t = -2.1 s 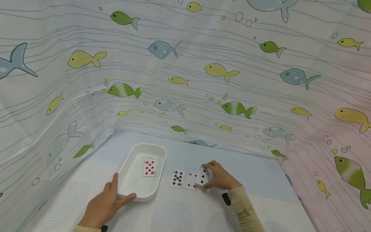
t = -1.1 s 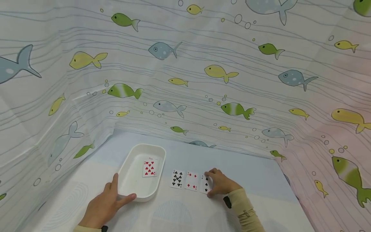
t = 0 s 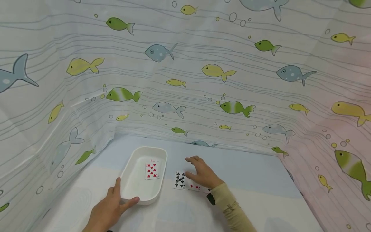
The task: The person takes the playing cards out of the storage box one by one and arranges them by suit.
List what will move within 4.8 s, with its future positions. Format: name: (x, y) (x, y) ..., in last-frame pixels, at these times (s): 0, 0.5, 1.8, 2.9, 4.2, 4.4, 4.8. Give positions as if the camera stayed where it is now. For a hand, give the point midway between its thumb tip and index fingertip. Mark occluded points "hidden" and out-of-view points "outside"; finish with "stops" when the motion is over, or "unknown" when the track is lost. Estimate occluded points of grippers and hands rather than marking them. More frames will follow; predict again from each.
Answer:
eight of hearts card: (152, 171) (152, 171) (150, 171) (150, 170) (152, 161) (154, 161) (162, 163)
right hand: (181, 167) (165, 162) (145, 171) (145, 170) (147, 161) (150, 161) (157, 162)

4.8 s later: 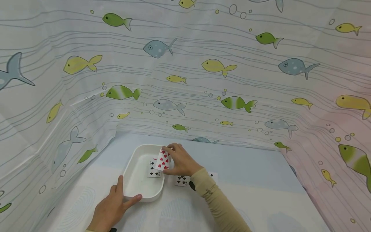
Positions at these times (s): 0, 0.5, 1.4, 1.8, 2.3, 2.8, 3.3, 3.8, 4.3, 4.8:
eight of hearts card: (163, 160) (173, 164) (193, 168) (202, 170) (213, 170) (219, 174) (225, 181) (227, 183) (227, 183) (226, 180)
right hand: (159, 160) (169, 164) (188, 169) (197, 170) (208, 171) (214, 176) (220, 182) (222, 185) (222, 185) (218, 178)

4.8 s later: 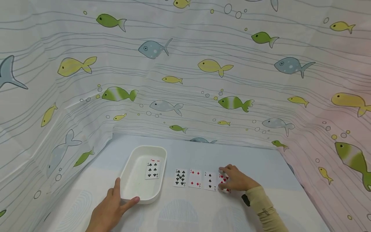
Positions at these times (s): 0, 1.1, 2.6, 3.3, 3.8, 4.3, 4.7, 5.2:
right hand: (216, 178) (195, 164) (166, 157) (151, 154) (146, 154) (141, 162) (142, 170) (144, 171)

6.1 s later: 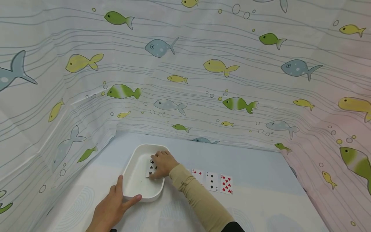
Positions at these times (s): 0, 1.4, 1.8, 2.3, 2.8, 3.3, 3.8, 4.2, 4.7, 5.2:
six of clubs card: (152, 168) (151, 167) (153, 165) (157, 167) (164, 171) (174, 180) (177, 192) (178, 196) stops
right hand: (146, 167) (144, 166) (145, 165) (150, 167) (157, 171) (167, 180) (170, 192) (171, 197) stops

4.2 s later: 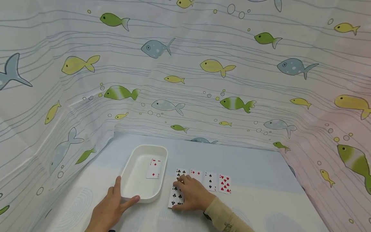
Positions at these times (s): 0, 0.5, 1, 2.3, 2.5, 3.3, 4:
right hand: (169, 197) (169, 200) (168, 198) (157, 165) (153, 162) (144, 160) (146, 170)

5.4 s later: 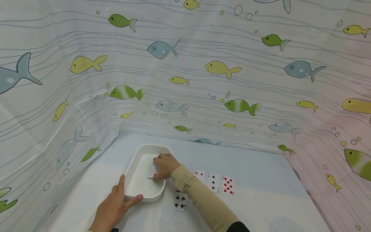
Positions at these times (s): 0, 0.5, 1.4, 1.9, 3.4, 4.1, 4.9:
two of diamonds card: (154, 169) (153, 169) (150, 168) (152, 167) (178, 177) (192, 182) (197, 198)
right hand: (149, 170) (149, 169) (145, 167) (147, 166) (172, 176) (186, 181) (191, 198)

